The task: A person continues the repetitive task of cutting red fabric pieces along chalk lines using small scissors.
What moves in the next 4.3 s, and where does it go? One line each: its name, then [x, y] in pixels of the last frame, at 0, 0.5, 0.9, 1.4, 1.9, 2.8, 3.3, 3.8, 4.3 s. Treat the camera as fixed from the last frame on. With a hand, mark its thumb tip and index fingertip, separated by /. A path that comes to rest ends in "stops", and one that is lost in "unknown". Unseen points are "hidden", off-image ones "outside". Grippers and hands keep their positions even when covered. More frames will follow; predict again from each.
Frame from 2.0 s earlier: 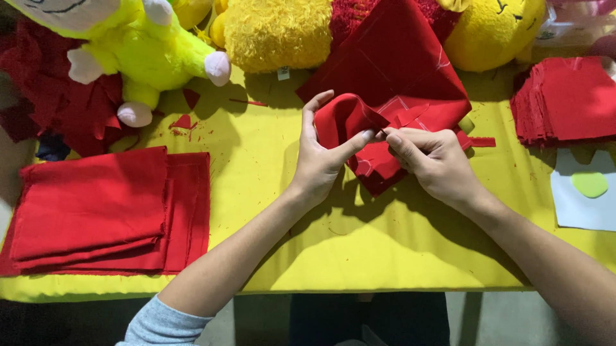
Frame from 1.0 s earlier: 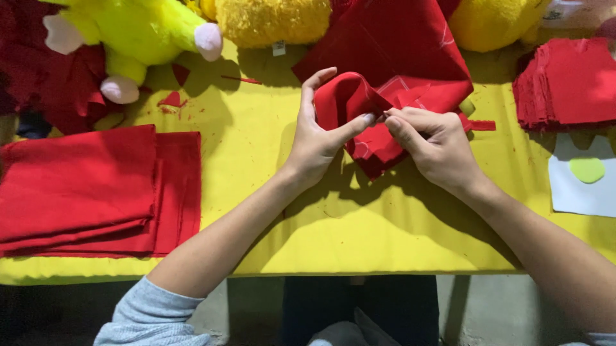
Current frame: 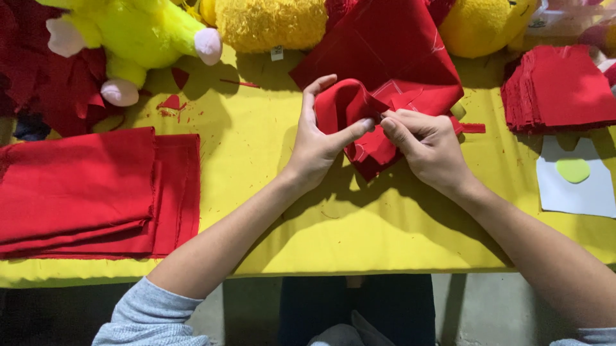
left hand: [367, 124]/[331, 77] [370, 125]/[333, 78] [371, 126]/[332, 78] [377, 126]/[339, 78] [368, 112]/[340, 85] [362, 112]/[327, 84] [366, 114]/[330, 88] [369, 117]/[332, 93] [374, 118]/[335, 93]
right hand: [387, 121]/[384, 143] [387, 119]/[391, 146] stops

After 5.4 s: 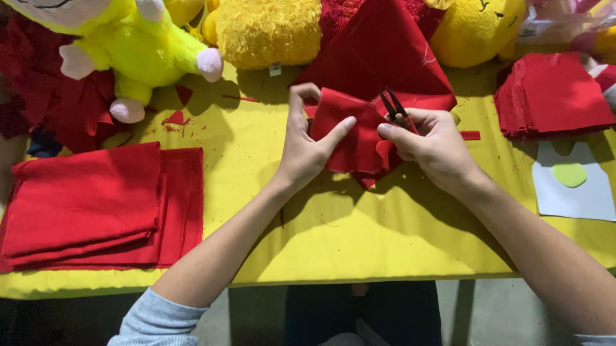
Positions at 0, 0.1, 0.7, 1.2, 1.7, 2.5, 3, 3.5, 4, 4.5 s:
small black thread snips: [398, 114] [399, 114] [383, 116] [384, 129] [381, 126] stops
left hand: [350, 119]/[325, 92] [348, 119]/[326, 85] [351, 118]/[330, 81] [356, 124]/[332, 94] [359, 128]/[345, 104] [362, 127]/[354, 115] [359, 127]/[352, 114] [359, 127]/[353, 115] [365, 128]/[357, 115] [366, 128]/[357, 117]
right hand: [379, 128]/[382, 126] [382, 127]/[385, 126] [388, 123]/[378, 118] [379, 134]/[372, 121] [381, 132]/[370, 125] stops

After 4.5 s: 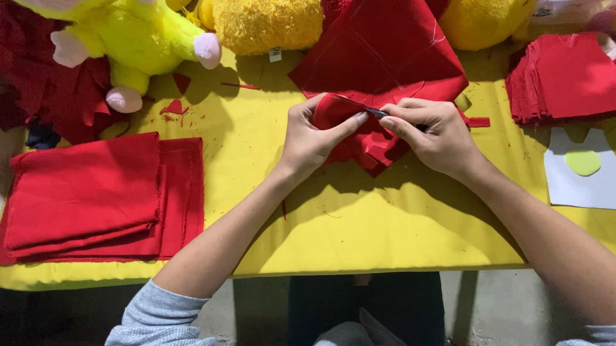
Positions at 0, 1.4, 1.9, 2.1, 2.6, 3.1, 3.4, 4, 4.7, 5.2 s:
left hand: [372, 115]/[363, 104] [366, 120]/[359, 123] [367, 122]/[362, 123] [369, 122]/[365, 121] [370, 126]/[367, 123] [371, 129]/[368, 126] [373, 126]/[369, 120] [371, 115]/[369, 111] [374, 117]/[372, 114] [370, 122]/[368, 118]
right hand: [385, 120]/[373, 111] [387, 122]/[374, 110] [388, 121]/[374, 111] [388, 121]/[374, 111] [386, 121]/[373, 110] [386, 123]/[372, 110] [387, 119]/[374, 107] [386, 115]/[381, 124] [385, 116]/[381, 125] [387, 116]/[388, 131]

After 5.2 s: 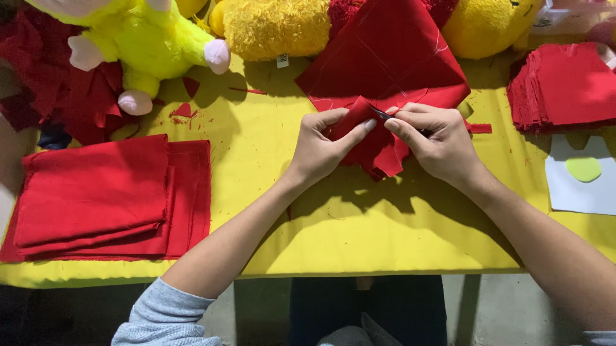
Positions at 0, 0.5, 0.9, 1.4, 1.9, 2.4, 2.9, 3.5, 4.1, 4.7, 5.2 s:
small black thread snips: [386, 116] [381, 116] [379, 116] [380, 117] [380, 117] [381, 116] [380, 115] [390, 106] [418, 96] [405, 110] [403, 107]
small red fabric piece: [360, 139] [362, 140] [363, 140] [363, 143] [364, 145] [366, 147] [368, 151] [370, 147] [372, 119] [360, 127] [356, 127]
left hand: [372, 126]/[371, 123] [373, 117]/[372, 108] [372, 117]/[372, 106] [371, 118]/[375, 110] [369, 115]/[372, 110] [372, 117]/[377, 111] [376, 119]/[380, 112] [376, 118]/[380, 112] [367, 110]/[345, 68] [360, 106]/[344, 62] [360, 107]/[335, 59]
right hand: [389, 121]/[390, 136] [387, 122]/[386, 136] [385, 124]/[378, 133] [384, 123]/[374, 119] [385, 125]/[377, 131] [383, 121]/[377, 132] [379, 120]/[370, 118] [394, 114]/[382, 107] [401, 101]/[401, 99] [391, 112]/[388, 105] [392, 109]/[390, 102]

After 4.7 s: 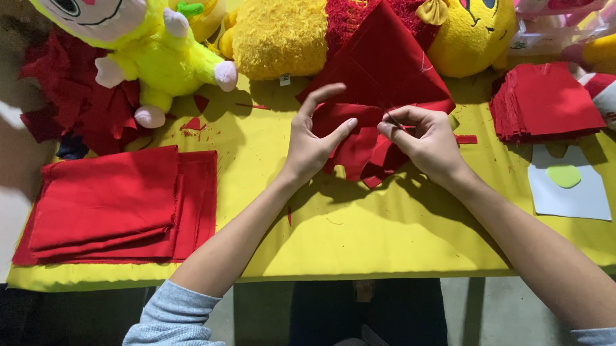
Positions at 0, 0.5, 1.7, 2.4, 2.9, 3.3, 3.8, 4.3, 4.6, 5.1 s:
small black thread snips: [397, 123] [395, 120] [375, 126] [373, 125] [373, 125] [394, 102] [404, 121] [412, 121] [421, 107] [419, 179]
large chalk-marked red fabric sheet: [381, 79] [381, 81] [382, 81] [383, 81] [382, 80] [380, 80] [381, 80] [379, 82] [376, 94] [376, 94]
small red fabric piece: [356, 137] [352, 137] [351, 144] [353, 146] [355, 148] [360, 140] [360, 140] [362, 144] [364, 138] [366, 192]
left hand: [355, 118]/[340, 79] [355, 119]/[332, 78] [360, 123]/[360, 115] [364, 126]/[363, 116] [366, 128]/[365, 118] [350, 113]/[351, 106] [364, 130]/[346, 102] [367, 136]/[347, 96] [358, 133]/[337, 95] [380, 187]/[345, 142]
right hand: [384, 125]/[381, 118] [384, 122]/[383, 115] [375, 132]/[372, 117] [377, 131]/[370, 119] [378, 130]/[370, 119] [399, 110]/[393, 96] [386, 121]/[385, 117] [383, 116]/[385, 114] [402, 102]/[395, 111] [394, 176]/[391, 176]

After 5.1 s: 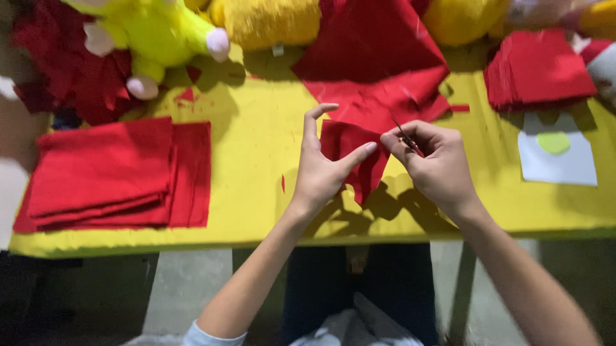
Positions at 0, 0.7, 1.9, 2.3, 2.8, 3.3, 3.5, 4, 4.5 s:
small black thread snips: [408, 139] [402, 152] [396, 164] [407, 149] [394, 165] stops
small red fabric piece: [356, 154] [347, 173] [349, 178] stops
left hand: [370, 148]/[335, 103] [362, 160]/[328, 132] [369, 169]/[330, 136] [368, 167]/[330, 137] [369, 168]/[332, 138] [370, 169]/[333, 136] [371, 169]/[333, 135] [373, 177]/[334, 137] [373, 175]/[334, 135]
right hand: [384, 137]/[381, 138] [382, 155]/[380, 142] [398, 169]/[386, 160] [409, 150]/[399, 149] [396, 171]/[385, 158] [394, 174]/[384, 159] stops

